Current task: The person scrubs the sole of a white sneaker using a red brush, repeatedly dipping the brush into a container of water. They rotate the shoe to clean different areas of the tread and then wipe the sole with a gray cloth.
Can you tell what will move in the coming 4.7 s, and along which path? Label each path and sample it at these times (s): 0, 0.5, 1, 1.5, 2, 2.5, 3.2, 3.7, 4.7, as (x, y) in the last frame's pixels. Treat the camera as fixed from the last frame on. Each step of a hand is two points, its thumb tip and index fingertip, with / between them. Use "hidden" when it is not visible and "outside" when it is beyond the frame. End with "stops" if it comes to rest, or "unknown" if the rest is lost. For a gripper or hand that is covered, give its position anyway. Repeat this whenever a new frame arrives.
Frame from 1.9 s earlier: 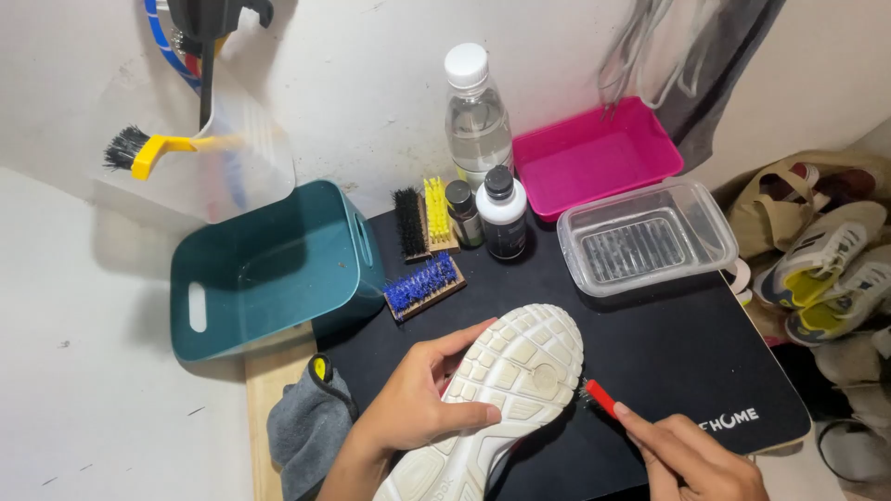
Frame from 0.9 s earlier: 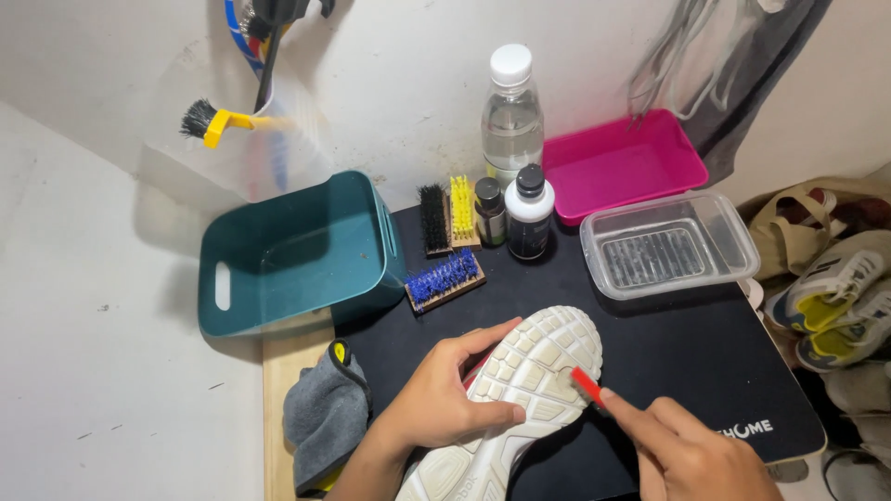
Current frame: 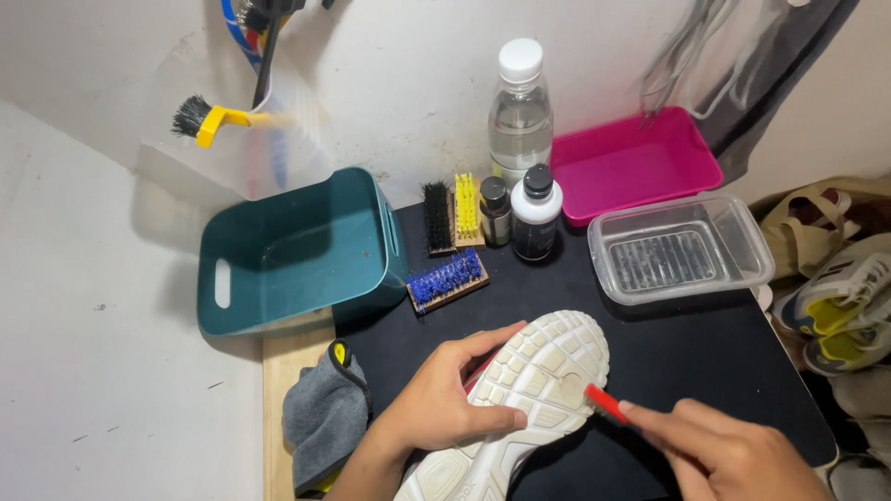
white sneaker: (510, 412) (509, 406) (507, 401) (506, 406) (498, 415) (500, 418) (504, 417) (503, 421) (489, 422)
red brush: (629, 417) (683, 246) (647, 259) (618, 344) (557, 369) (544, 373) (576, 385) (576, 364) (559, 374)
left hand: (526, 422)/(528, 328) (523, 419)/(526, 326) (518, 415)/(525, 322) (501, 349)/(522, 321) (498, 395)/(519, 330) (500, 398)/(509, 311) (505, 398)/(520, 329) (502, 399)/(517, 331) (492, 395)/(517, 317)
right hand: (670, 440)/(623, 403) (696, 259)/(631, 238) (684, 268)/(636, 258) (633, 365)/(608, 334) (587, 394)/(537, 356) (568, 394)/(526, 364) (607, 403)/(561, 375) (599, 382)/(570, 354) (588, 389)/(549, 360)

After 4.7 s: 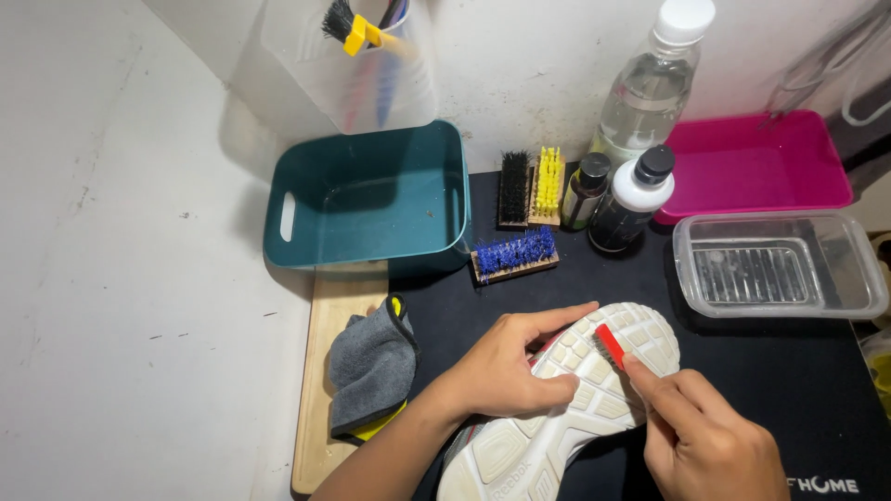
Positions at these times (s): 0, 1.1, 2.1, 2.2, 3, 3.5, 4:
red brush: (633, 373) (643, 357) (641, 378) (638, 374) (654, 406) (654, 412) (648, 405)
right hand: (662, 394)/(627, 357) (663, 370)/(639, 339) (683, 394)/(640, 360) (671, 390)/(633, 359) (717, 431)/(649, 388) (705, 438)/(650, 393) (687, 419)/(643, 389)

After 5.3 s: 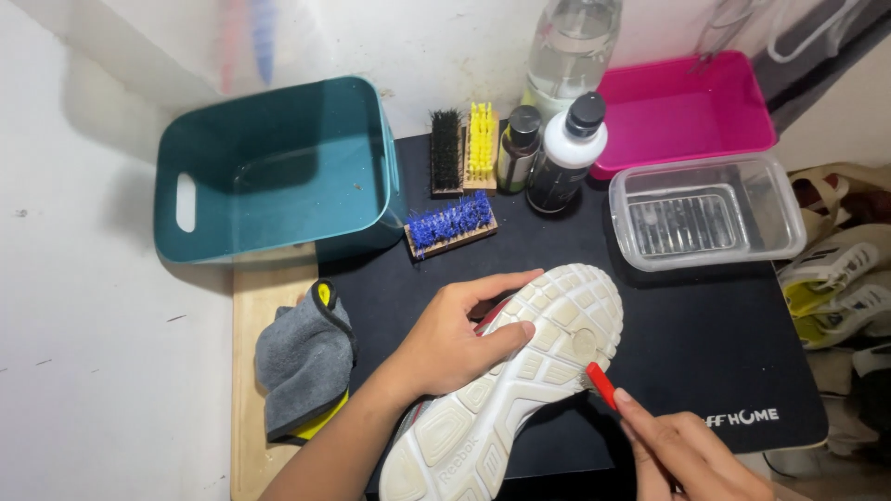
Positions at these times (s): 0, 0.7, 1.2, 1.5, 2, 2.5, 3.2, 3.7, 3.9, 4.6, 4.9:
white sneaker: (507, 379) (516, 377) (527, 388) (526, 392) (525, 403) (528, 410) (515, 432) (524, 419) (524, 409) (528, 393) (535, 388)
red brush: (621, 408) (617, 402) (618, 369) (628, 394) (612, 381) (602, 380) (616, 391) (629, 358) (622, 362) (607, 355) (611, 384)
left hand: (527, 329)/(544, 278) (533, 322)/(550, 281) (542, 330)/(556, 282) (542, 336)/(557, 290) (548, 344)/(563, 292) (548, 354)/(562, 296) (542, 371)/(556, 309) (550, 364)/(560, 302) (548, 350)/(558, 295) (545, 341)/(555, 288) (550, 341)/(561, 289)
right hand: (655, 421)/(618, 379) (675, 448)/(618, 381) (649, 405)/(610, 356) (655, 445)/(626, 383) (641, 407)/(601, 362) (626, 406)/(595, 362) (632, 443)/(617, 383) (639, 404)/(630, 346) (634, 413)/(620, 354) (633, 395)/(604, 341) (640, 432)/(611, 372)

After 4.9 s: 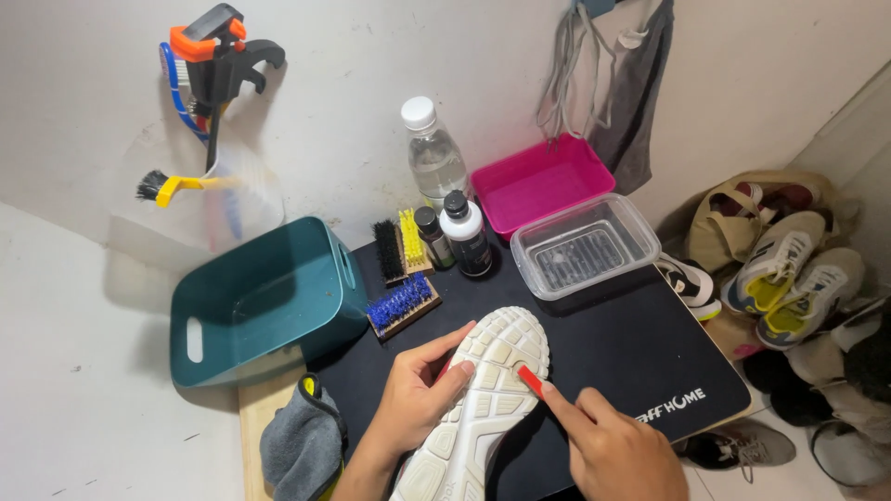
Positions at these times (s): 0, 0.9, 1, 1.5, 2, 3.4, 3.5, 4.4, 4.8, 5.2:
white sneaker: (471, 406) (477, 412) (476, 411) (475, 411) (475, 414) (471, 413) (472, 413) (469, 399) (475, 380) (478, 365)
red brush: (550, 395) (542, 388) (547, 397) (553, 415) (555, 424) (546, 393) (523, 364) (514, 371) (505, 361) (512, 358)
left hand: (470, 364)/(475, 325) (474, 367)/(476, 327) (471, 364)/(475, 327) (471, 364)/(476, 329) (471, 366)/(476, 331) (467, 365)/(472, 330) (466, 364)/(470, 327) (473, 378)/(472, 324) (477, 381)/(474, 320) (474, 371)/(476, 320)
right hand: (587, 432)/(545, 384) (570, 422)/(530, 374) (578, 432)/(537, 383) (588, 462)/(553, 403) (593, 466)/(551, 406) (582, 434)/(536, 380) (555, 394)/(514, 354) (542, 381)/(495, 354) (525, 357)/(488, 346) (534, 359)/(498, 345)

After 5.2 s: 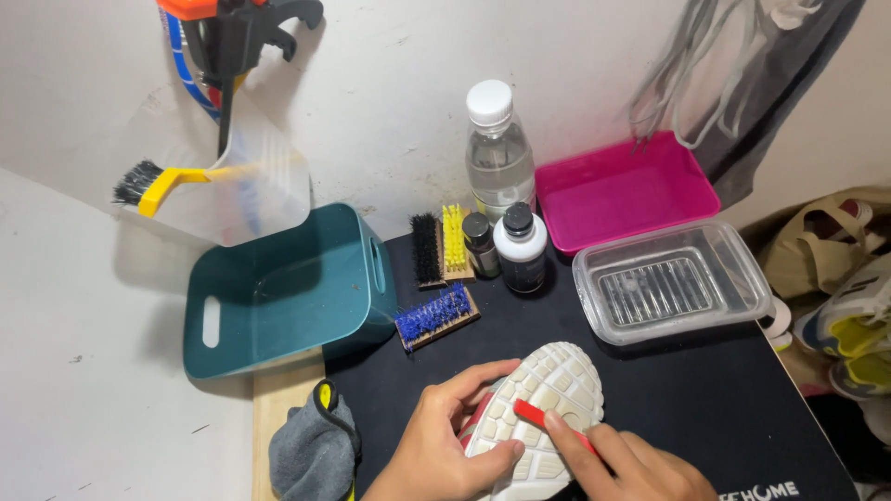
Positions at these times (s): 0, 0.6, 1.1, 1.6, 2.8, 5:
white sneaker: (523, 431) (532, 438) (529, 445) (524, 465) outside hidden
red brush: (568, 430) (571, 438) (575, 437) (656, 488) outside (340, 336)
left hand: (520, 443)/(525, 368) (524, 445)/(528, 374) (529, 452)/(525, 378) (525, 456)/(521, 379) outside unknown
right hand: (597, 438)/(551, 410) (597, 437)/(545, 412) (601, 441)/(553, 420) outside/(643, 463) outside/(712, 468) (344, 360)/(342, 326)

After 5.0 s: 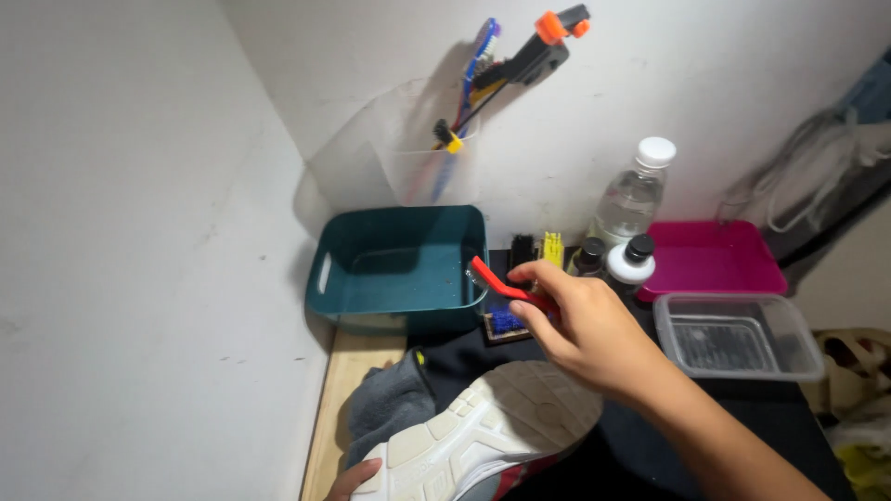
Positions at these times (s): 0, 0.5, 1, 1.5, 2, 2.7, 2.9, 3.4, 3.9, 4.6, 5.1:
white sneaker: hidden hidden (499, 447) (550, 487) outside outside outside outside outside outside outside
red brush: (512, 291) (790, 359) (762, 340) (786, 409) (743, 474) (713, 494) (736, 483) outside outside outside outside
right hand: (516, 309)/(511, 285) (809, 371)/(759, 354) (797, 361)/(754, 332) (791, 379)/(809, 431) (699, 442)/(726, 491) (664, 462)/outside (690, 451)/outside (641, 478)/outside (706, 482)/outside (714, 481)/outside outside

